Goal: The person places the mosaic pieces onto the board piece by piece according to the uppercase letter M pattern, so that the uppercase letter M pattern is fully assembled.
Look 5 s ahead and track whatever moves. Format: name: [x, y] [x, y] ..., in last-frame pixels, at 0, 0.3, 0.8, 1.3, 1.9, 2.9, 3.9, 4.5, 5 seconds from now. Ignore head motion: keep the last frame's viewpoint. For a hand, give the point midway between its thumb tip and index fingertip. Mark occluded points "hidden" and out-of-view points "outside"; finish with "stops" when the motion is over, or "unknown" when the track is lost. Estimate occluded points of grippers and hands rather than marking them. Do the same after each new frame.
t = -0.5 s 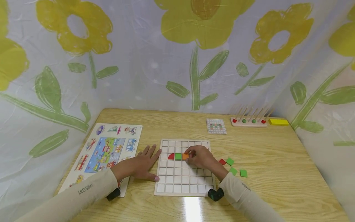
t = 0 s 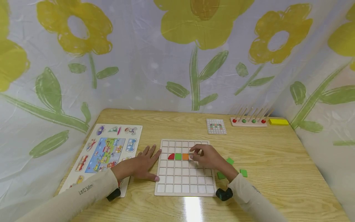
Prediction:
green square tile: [230, 161] [230, 161] [230, 161] [230, 161] [230, 161] [230, 160] [223, 158] [217, 157] [214, 155]
right hand: [186, 153] [196, 155] [212, 157] [221, 157] [224, 160] [223, 159] [216, 158] [212, 156] [207, 155]

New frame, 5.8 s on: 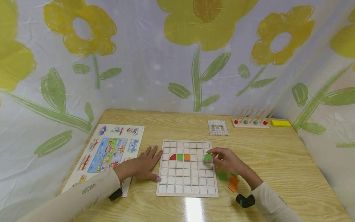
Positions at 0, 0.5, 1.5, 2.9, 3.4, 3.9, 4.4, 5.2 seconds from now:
green square tile: [208, 157] [204, 158] [201, 158] [195, 157] stops
right hand: [204, 156] [200, 157] [197, 157] [191, 157] [189, 157] [189, 157] [189, 158] [193, 152]

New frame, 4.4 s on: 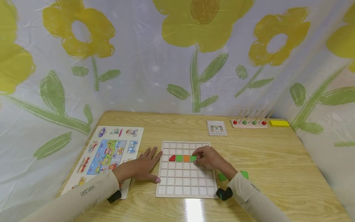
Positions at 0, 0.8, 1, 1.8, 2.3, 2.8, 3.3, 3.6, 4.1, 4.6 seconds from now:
right hand: [189, 159] [193, 153] [198, 151] [216, 159] [217, 162] [217, 163] [218, 164] [218, 164] [215, 161] [213, 160]

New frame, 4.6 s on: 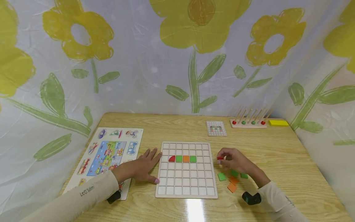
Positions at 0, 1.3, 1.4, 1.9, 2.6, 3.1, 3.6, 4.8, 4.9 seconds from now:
red quarter-circle tile: [220, 158] [215, 156] [214, 157] [212, 158] [210, 157] [209, 158] [206, 158] [201, 159] [201, 158]
right hand: [212, 160] [207, 157] [207, 157] [206, 158] [204, 158] [203, 158] [201, 157] [197, 157] [197, 157]

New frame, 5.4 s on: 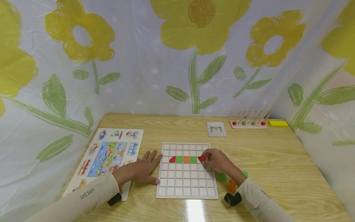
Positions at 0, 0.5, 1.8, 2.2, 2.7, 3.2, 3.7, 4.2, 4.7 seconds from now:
right hand: [198, 159] [197, 160] [196, 160] [196, 159] [203, 161] [213, 168] [214, 175] stops

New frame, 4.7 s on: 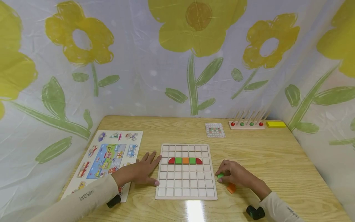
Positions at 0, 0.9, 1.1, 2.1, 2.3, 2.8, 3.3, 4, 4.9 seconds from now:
green square tile: [221, 176] [221, 174] [223, 169] [212, 167] [209, 166] [204, 165] [201, 165] [198, 164] [190, 163]
right hand: [212, 177] [211, 174] [211, 172] [205, 167] [203, 166] [198, 165] [194, 165] [192, 165] [185, 163]

